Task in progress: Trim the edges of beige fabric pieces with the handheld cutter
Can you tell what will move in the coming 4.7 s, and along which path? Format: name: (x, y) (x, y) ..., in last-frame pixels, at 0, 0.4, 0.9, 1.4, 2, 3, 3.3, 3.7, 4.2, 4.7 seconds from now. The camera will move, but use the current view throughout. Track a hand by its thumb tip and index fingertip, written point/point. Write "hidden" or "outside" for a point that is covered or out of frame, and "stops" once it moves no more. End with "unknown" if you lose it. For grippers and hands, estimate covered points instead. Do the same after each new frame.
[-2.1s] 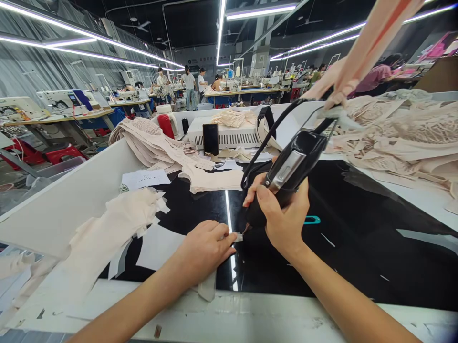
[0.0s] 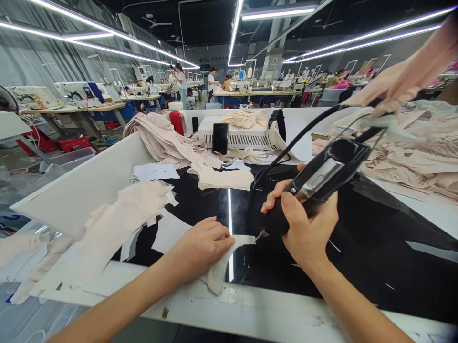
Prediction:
black handheld electric cutter: (319, 183) (320, 181) (320, 180) (295, 176) (310, 177) (304, 180) (305, 182) (304, 181) (308, 177) (299, 182)
right hand: (277, 189)/(295, 184) (278, 191)/(297, 180) (279, 188)/(301, 174) (261, 182)/(279, 173) (272, 183)/(290, 177) (264, 192)/(282, 179) (265, 192)/(282, 179) (264, 191)/(282, 177) (266, 188)/(284, 178) (261, 191)/(280, 178)

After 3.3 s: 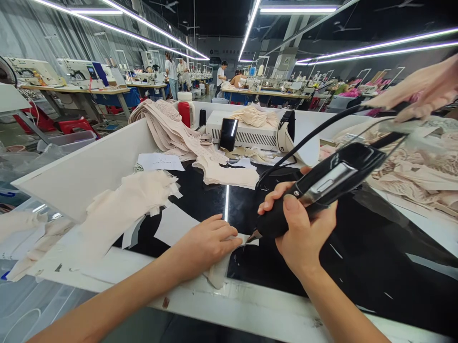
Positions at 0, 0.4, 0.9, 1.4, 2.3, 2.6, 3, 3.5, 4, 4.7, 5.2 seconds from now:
black handheld electric cutter: (326, 185) (324, 184) (329, 181) (318, 184) (316, 185) (327, 180) (315, 185) (329, 183) (325, 182) (338, 190) (344, 209)
beige fabric piece: (209, 242) (209, 242) (208, 242) (207, 242) (207, 240) (207, 240) (207, 240) (208, 240) (208, 240) (207, 234) (212, 230)
left hand: (229, 243)/(240, 245) (230, 244)/(237, 247) (228, 243)/(237, 245) (225, 241)/(236, 244) (226, 240)/(238, 239) (225, 240)/(235, 240) (224, 239)/(236, 239) (223, 239)/(235, 240) (223, 236)/(238, 239) (202, 247)/(221, 247) (213, 239)/(230, 239)
right hand: (281, 191)/(298, 181) (279, 191)/(298, 178) (283, 188)/(300, 180) (278, 190)/(296, 179) (276, 191)/(292, 181) (281, 187)/(298, 178) (276, 189)/(292, 181) (287, 186)/(307, 180) (286, 185)/(303, 182) (285, 195)/(308, 196) (280, 211)/(313, 203)

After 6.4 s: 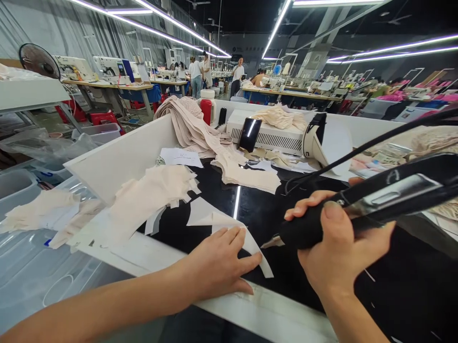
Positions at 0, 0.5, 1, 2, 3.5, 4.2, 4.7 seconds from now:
black handheld electric cutter: (376, 198) (366, 191) (348, 183) (327, 177) (377, 210) stops
beige fabric piece: (225, 226) (227, 225) (227, 225) (226, 224) (232, 233) stops
left hand: (252, 294)/(257, 254) (250, 295)/(257, 257) (251, 293)/(258, 257) (255, 280)/(258, 249) (240, 257)/(240, 266) (249, 256)/(248, 254) (243, 255)/(252, 252)
right hand: (318, 196)/(355, 184) (306, 191)/(339, 180) (299, 183)/(325, 181) (286, 178)/(305, 179) (312, 209)/(334, 199) (313, 209)/(333, 198) (315, 209)/(340, 189)

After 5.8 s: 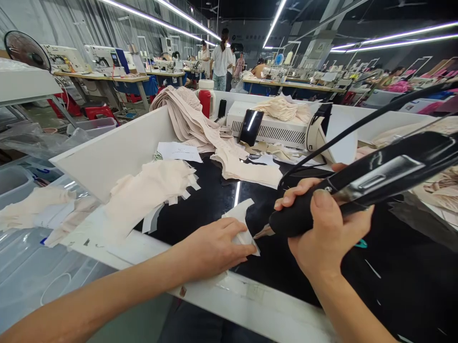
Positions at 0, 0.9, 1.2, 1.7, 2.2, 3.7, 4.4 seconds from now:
black handheld electric cutter: (361, 184) (356, 183) (379, 201) (376, 201) (371, 202) (357, 189) (351, 188)
beige fabric piece: (233, 232) (235, 244) (237, 257) (233, 263) (229, 265) (233, 274) (237, 277)
left hand: (246, 257)/(254, 251) (245, 268)/(260, 259) (253, 266)/(250, 259) (246, 260)/(248, 263) (243, 260)/(251, 257) (236, 239)/(244, 242) (232, 248)/(241, 244)
right hand: (307, 185)/(334, 178) (297, 186)/(325, 176) (309, 200)/(340, 180) (310, 199)/(341, 181) (306, 202)/(339, 184) (292, 190)/(323, 176) (295, 184)/(326, 171)

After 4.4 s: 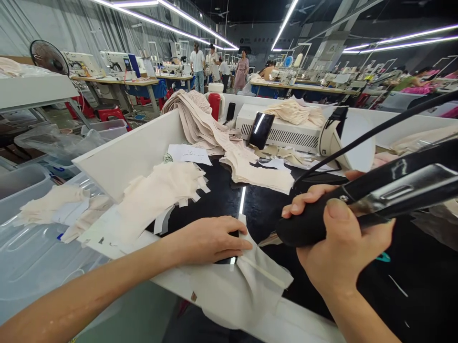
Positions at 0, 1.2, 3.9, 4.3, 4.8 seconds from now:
black handheld electric cutter: (379, 198) (340, 173) outside stops
beige fabric piece: (247, 284) (247, 286) (239, 309) (236, 312) (235, 316)
teal thread snips: (383, 256) (383, 256) (293, 288) (282, 289) (280, 287)
left hand: (242, 254)/(251, 250) (247, 254)/(254, 248) (286, 312)/(284, 300) (274, 305)/(275, 301) (273, 303)/(270, 305)
right hand: (316, 192)/(349, 178) (291, 177)/(321, 169) (304, 306)/(274, 278) (290, 300)/(264, 284) (291, 296)/(266, 285)

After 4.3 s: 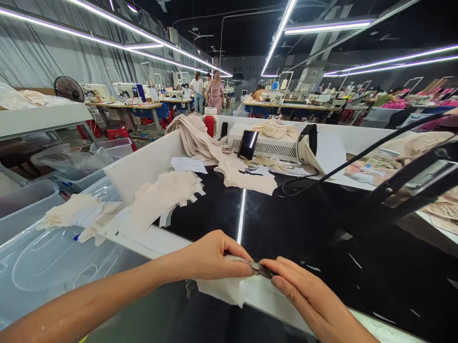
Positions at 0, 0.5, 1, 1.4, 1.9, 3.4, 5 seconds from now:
beige fabric piece: (225, 285) (225, 287) (227, 289) (227, 290) (228, 291) (233, 293) (219, 264)
teal thread snips: (266, 272) (265, 270) (264, 270) (260, 269) (259, 268) (257, 270) (352, 241)
left hand: (254, 274)/(257, 277) (253, 273)/(253, 280) (254, 275)/(254, 282) (252, 274)/(250, 284) (249, 272)/(243, 287) (252, 278)/(233, 286) (246, 230)/(236, 234)
right hand: (268, 273)/(251, 269) (268, 269)/(253, 270) (268, 269)/(253, 270) (264, 271)/(249, 271) (266, 269)/(249, 270) (258, 271)/(245, 273) (258, 270)/(244, 251)

